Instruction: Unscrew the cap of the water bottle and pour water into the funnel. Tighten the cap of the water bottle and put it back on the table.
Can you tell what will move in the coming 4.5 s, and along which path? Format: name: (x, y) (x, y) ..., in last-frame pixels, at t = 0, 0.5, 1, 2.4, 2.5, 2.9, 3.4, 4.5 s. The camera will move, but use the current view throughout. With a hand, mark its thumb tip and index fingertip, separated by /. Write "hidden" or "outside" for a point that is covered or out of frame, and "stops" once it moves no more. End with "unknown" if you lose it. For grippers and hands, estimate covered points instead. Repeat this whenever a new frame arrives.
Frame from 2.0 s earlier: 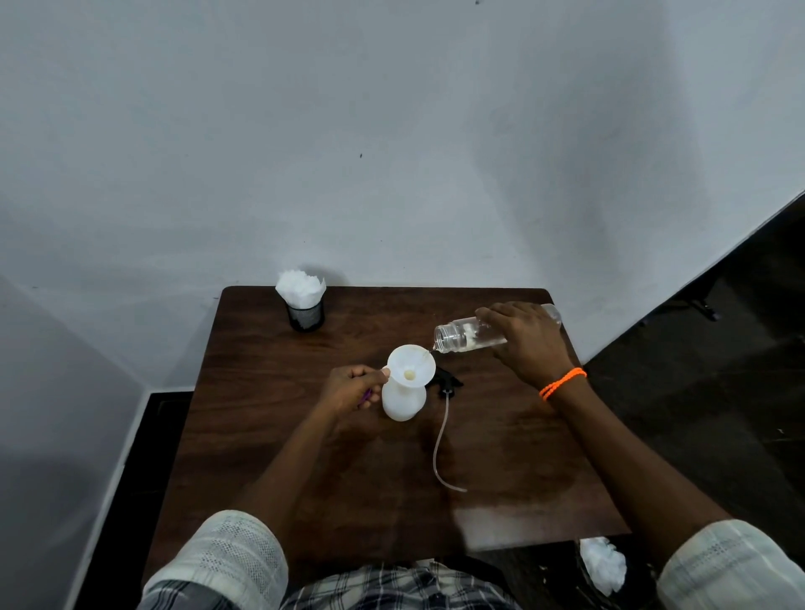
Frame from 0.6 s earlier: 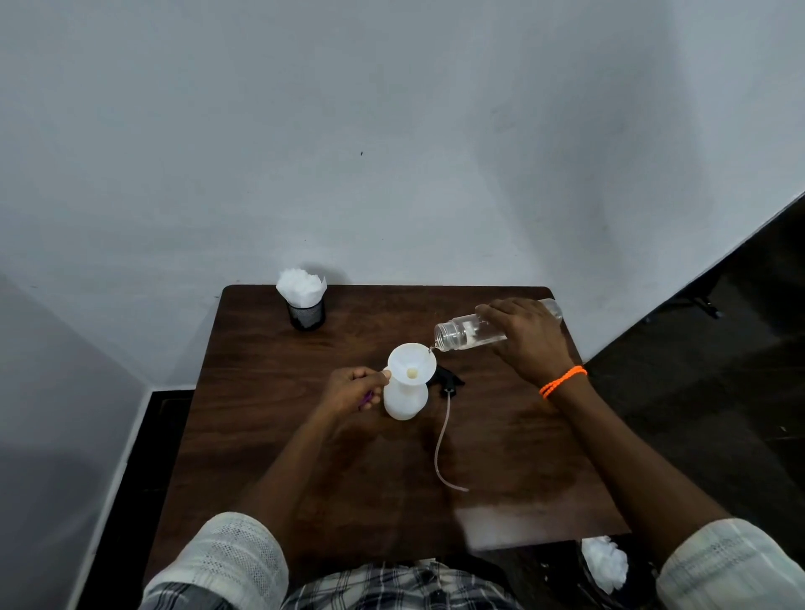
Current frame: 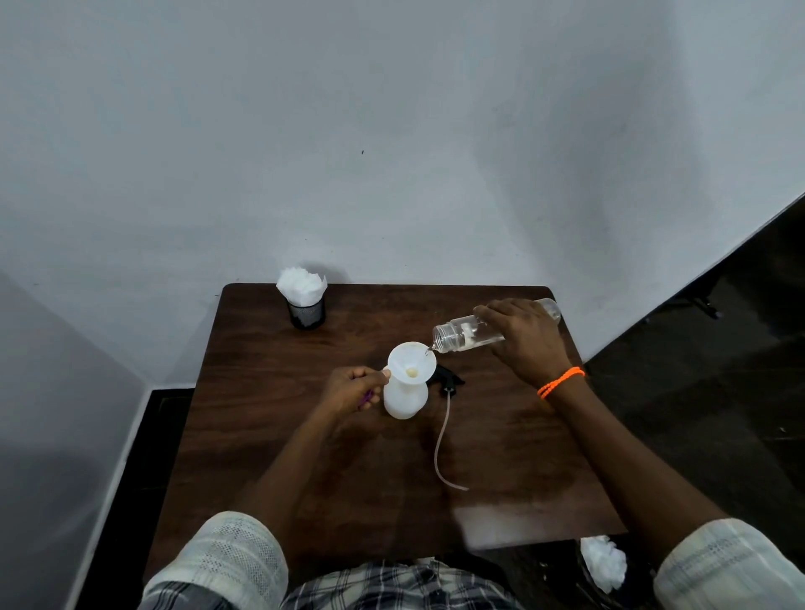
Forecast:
clear water bottle: (493, 326) (489, 332) (471, 326) (443, 315) (442, 313) (443, 308) (445, 307) (443, 297)
purple bottle cap: (367, 397) (365, 398) (349, 347) (429, 249) (429, 249) (427, 245) (439, 244) (441, 235)
left hand: (389, 376)/(385, 388) (386, 377)/(383, 387) (343, 329)/(359, 338) (429, 264)/(425, 245) (432, 260)/(426, 245) (437, 255)/(423, 239) (425, 243)/(424, 239) (418, 229)/(435, 225)
right hand: (498, 345)/(484, 317) (493, 354)/(479, 321) (454, 344)/(471, 312) (422, 320)/(441, 315) (421, 320)/(439, 312) (418, 314)/(436, 304) (424, 311)/(438, 299) (423, 302)/(436, 277)

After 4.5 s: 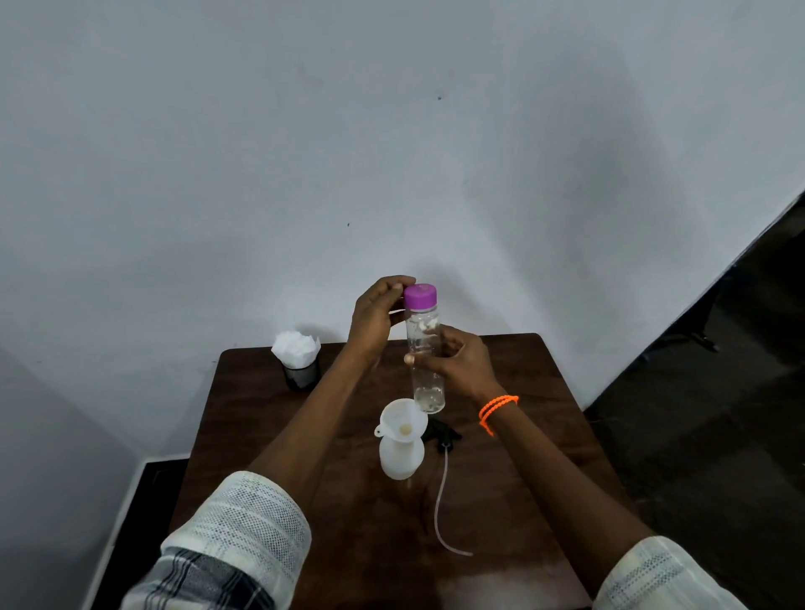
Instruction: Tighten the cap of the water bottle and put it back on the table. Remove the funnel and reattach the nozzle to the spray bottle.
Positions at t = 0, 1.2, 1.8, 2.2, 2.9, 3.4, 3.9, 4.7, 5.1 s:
clear water bottle: (426, 355) (422, 347) (419, 346) (418, 345) (374, 340) (355, 348) (350, 352) stops
purple bottle cap: (420, 297) (426, 290) (422, 293) (419, 291) (377, 302) (359, 321) (351, 322) stops
left hand: (398, 293)/(414, 289) (413, 287)/(408, 289) (405, 289)/(411, 291) (406, 289)/(414, 285) (369, 301)/(371, 288) (348, 325)/(353, 314) (339, 326)/(344, 316) (363, 374)/(365, 382) (378, 430)/(381, 429)
right hand: (407, 360)/(419, 336) (407, 352)/(417, 331) (403, 352)/(415, 330) (401, 350)/(412, 328) (358, 326)/(369, 307) (349, 336)/(356, 326) (341, 336)/(351, 328) (395, 375)/(403, 369) (423, 409)/(420, 410)

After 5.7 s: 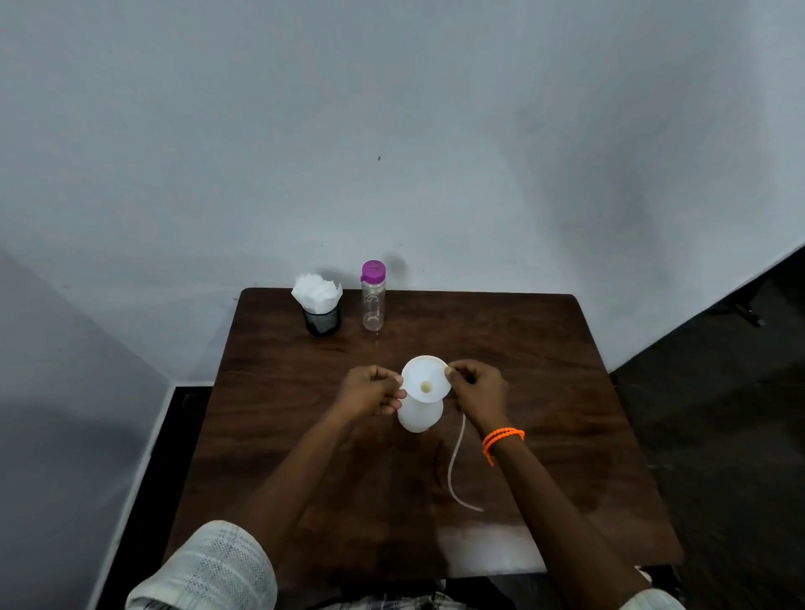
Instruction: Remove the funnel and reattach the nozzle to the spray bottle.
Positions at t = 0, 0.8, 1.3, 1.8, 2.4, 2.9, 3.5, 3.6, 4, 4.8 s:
white funnel: (425, 379) (427, 345) (415, 332) (415, 322) stops
white spray bottle: (420, 413) (420, 413) (420, 413) (420, 413) (420, 413) (419, 405) (426, 407) (424, 406) (402, 408) (395, 404)
black spray nozzle with tube: (462, 392) (462, 392) (462, 392) (462, 392) (462, 392) (461, 388) (461, 382) (472, 374) (519, 316) (503, 283)
left hand: (397, 381)/(398, 383) (402, 338)/(402, 342) (404, 343)/(398, 340) (405, 338)/(404, 332) (402, 365)/(399, 363) (426, 429)/(404, 385) (436, 430)/(418, 383) (433, 422)/(416, 386) (417, 430)/(391, 385) (406, 434)/(386, 374)
right hand: (452, 373)/(447, 373) (453, 344)/(449, 343) (421, 328)/(425, 327) (417, 335)/(421, 317) (459, 351)/(468, 346) (457, 388)/(471, 395) (462, 391)/(476, 386) (472, 380)/(485, 377) (522, 321)/(523, 324) (501, 301)/(503, 302)

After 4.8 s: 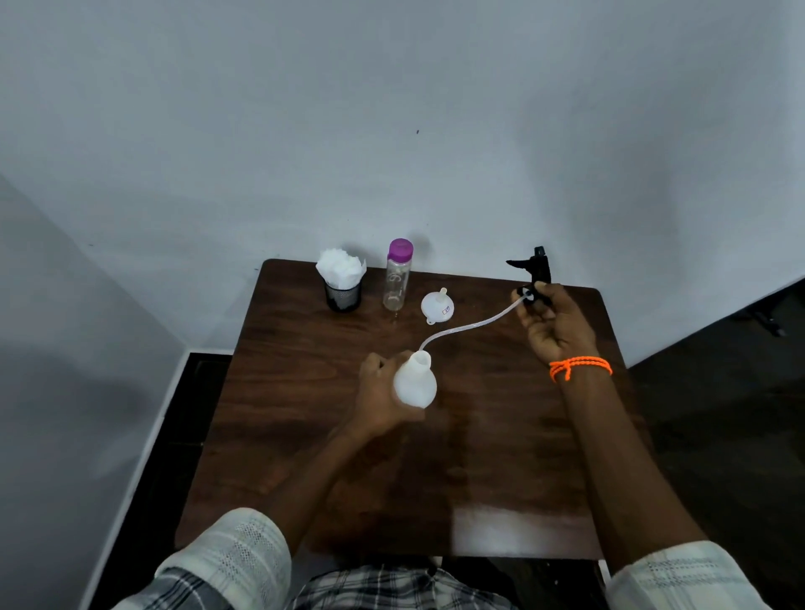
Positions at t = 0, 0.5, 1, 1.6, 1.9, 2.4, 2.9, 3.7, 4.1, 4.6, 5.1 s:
white spray bottle: (415, 384) (423, 366) (430, 357) (438, 355) (441, 357) (438, 356) (437, 351) (441, 354) (442, 357) (442, 359) (437, 361)
black spray nozzle with tube: (536, 270) (500, 265) (455, 309) (453, 304) (456, 306) (452, 305) (451, 298) (456, 303) (458, 304) (456, 302) (450, 305)
left hand: (426, 414)/(409, 354) (436, 397)/(421, 337) (443, 388)/(422, 327) (452, 383)/(426, 325) (461, 385)/(435, 335) (453, 382)/(432, 331) (456, 376)/(438, 326) (460, 381)/(441, 339) (457, 381)/(437, 337) (459, 383)/(438, 331) (453, 385)/(431, 341)
right hand: (533, 288)/(537, 289) (489, 298)/(502, 277) (444, 327)/(456, 304) (435, 323)/(452, 308) (432, 323)/(454, 305) (432, 323)/(457, 323) (434, 322)/(453, 320) (433, 326)/(451, 309) (431, 325)/(460, 329) (436, 326)/(451, 325) (435, 327)/(441, 317)

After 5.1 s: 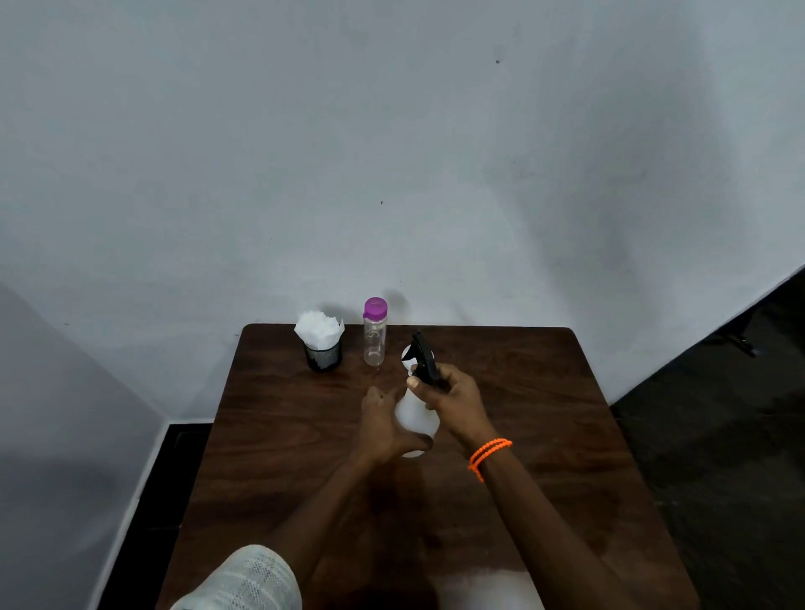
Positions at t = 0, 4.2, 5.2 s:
white spray bottle: (416, 418) (383, 547) (460, 560)
black spray nozzle with tube: (425, 360) (360, 460) (462, 472)
right hand: (411, 384)/(416, 373) (333, 466)/(353, 478) (435, 461)/(444, 487)

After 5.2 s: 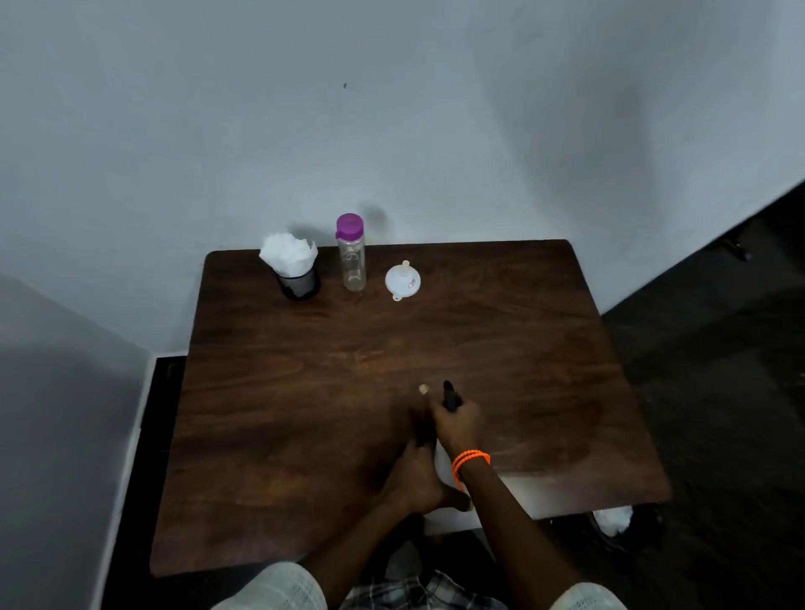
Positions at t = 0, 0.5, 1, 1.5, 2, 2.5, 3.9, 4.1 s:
white spray bottle: (448, 480) (492, 485) (516, 483) (502, 407) (478, 320) (462, 260) (447, 256) (447, 256)
black spray nozzle with tube: (450, 397) (523, 407) (549, 411) (517, 344) (484, 274) (474, 229) (459, 225) (459, 225)
right hand: (422, 387)/(433, 410) (495, 388)/(495, 417) (518, 394)/(520, 411) (483, 370)/(500, 372) (473, 314)/(497, 295) (463, 262)/(482, 244) (334, 298)/(333, 299) (307, 271)/(307, 274)

